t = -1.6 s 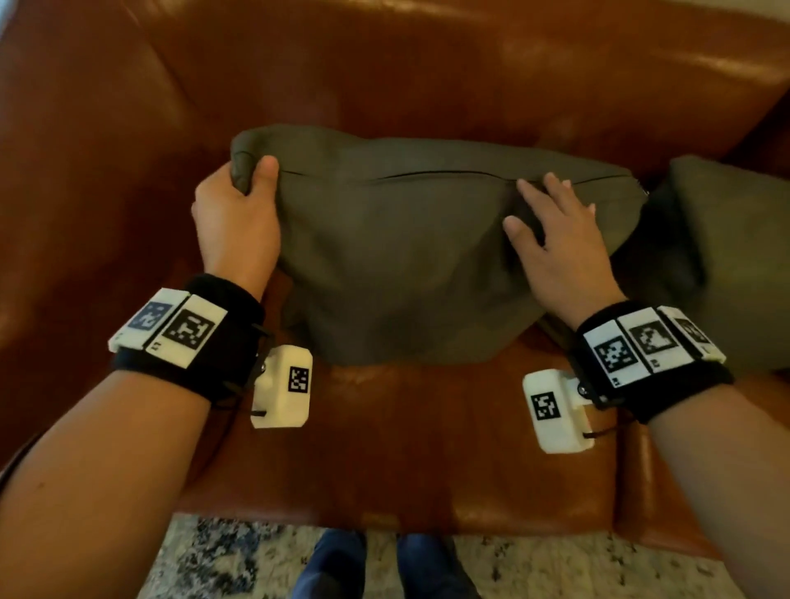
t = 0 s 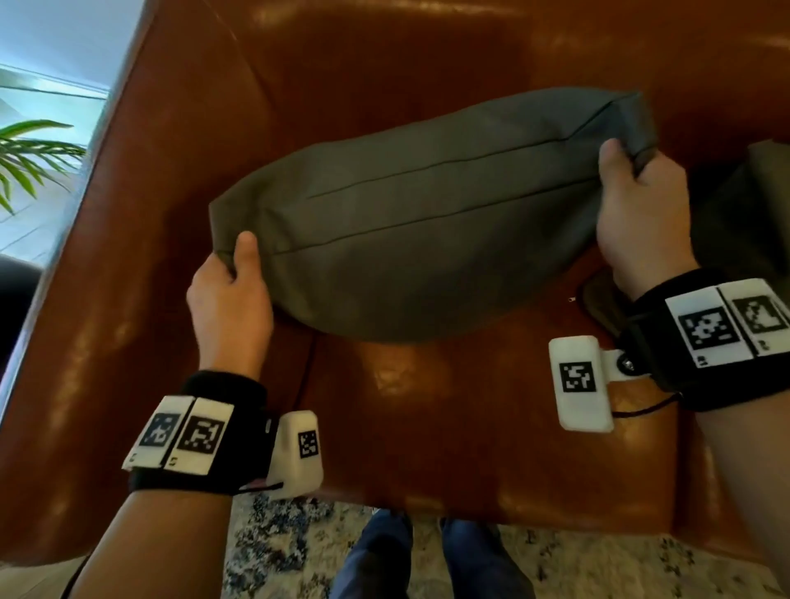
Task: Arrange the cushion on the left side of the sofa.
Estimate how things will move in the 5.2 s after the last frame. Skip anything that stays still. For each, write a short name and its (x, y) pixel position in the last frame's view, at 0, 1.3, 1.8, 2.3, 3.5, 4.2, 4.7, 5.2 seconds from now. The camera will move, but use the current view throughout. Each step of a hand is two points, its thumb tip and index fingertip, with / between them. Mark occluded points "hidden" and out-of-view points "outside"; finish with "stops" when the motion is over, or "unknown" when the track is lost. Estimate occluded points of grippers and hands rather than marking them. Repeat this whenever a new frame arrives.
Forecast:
olive green cushion: (432, 222) hidden hidden (484, 214) (477, 224) (485, 235) (486, 229) (479, 220)

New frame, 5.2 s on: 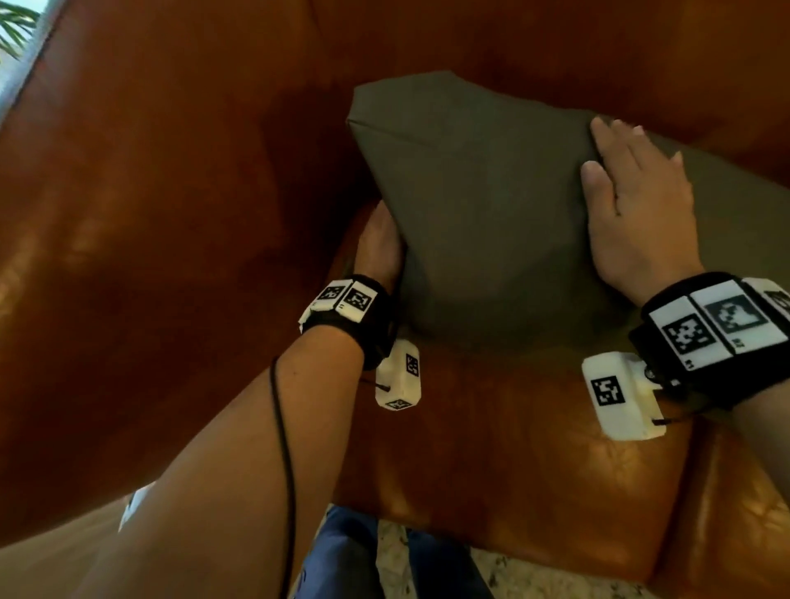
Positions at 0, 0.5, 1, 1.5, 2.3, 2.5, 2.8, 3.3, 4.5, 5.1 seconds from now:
olive green cushion: (543, 225) (540, 223) (530, 224) (547, 228) (559, 230) (537, 216) (532, 215) (541, 224) (566, 246) (563, 257)
left hand: (409, 204)/(412, 203) (371, 250)/(367, 243) (362, 289)/(360, 258) (443, 307)/(431, 324) (689, 207)/(662, 149) (679, 196)/(653, 140) (673, 204)/(648, 144) (687, 219)/(658, 160) (644, 213)/(624, 148) (530, 275)/(524, 202)
right hand: (594, 159)/(604, 118) (592, 158)/(598, 118) (589, 166)/(598, 123) (602, 162)/(615, 114) (676, 279)/(661, 259) (618, 309)/(580, 306) (620, 314)/(599, 303) (636, 317)/(633, 309) (727, 271)/(734, 256) (624, 283)/(649, 231)

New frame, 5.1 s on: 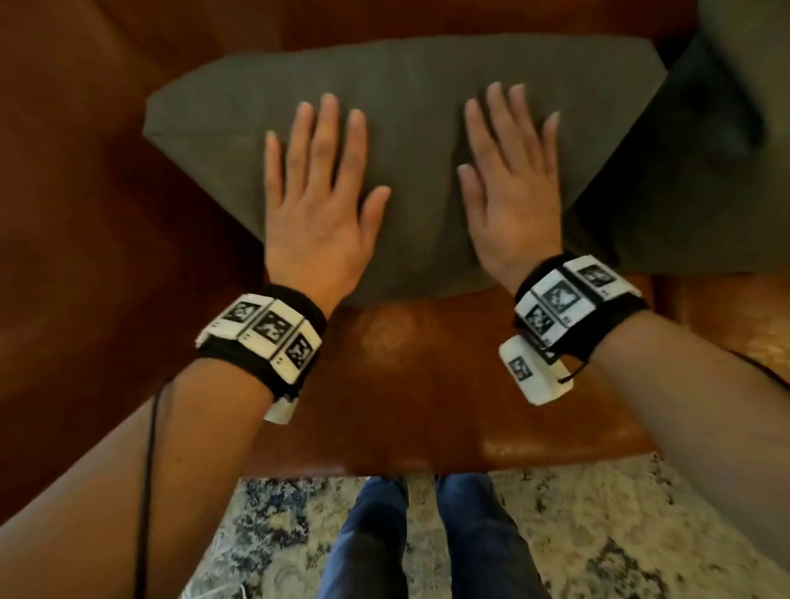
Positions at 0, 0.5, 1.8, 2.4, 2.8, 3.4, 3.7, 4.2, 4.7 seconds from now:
olive green cushion: (413, 161) (399, 158) (411, 154) (406, 148) (411, 160) (405, 143) (403, 147) (400, 154) (416, 155)
left hand: (382, 185)/(351, 122) (362, 212)/(336, 152) (369, 323)/(370, 333) (309, 299)/(309, 304) (403, 353)/(400, 345) (355, 306)/(350, 278) (289, 289)/(284, 283) (260, 206)/(286, 211) (281, 261)/(297, 267)
right hand: (467, 161)/(475, 107) (456, 201)/(458, 144) (409, 302)/(409, 317) (492, 278)/(488, 289) (409, 336)/(405, 341) (435, 298)/(431, 276) (507, 267)/(515, 271) (551, 196)/(540, 197) (516, 258)/(525, 251)

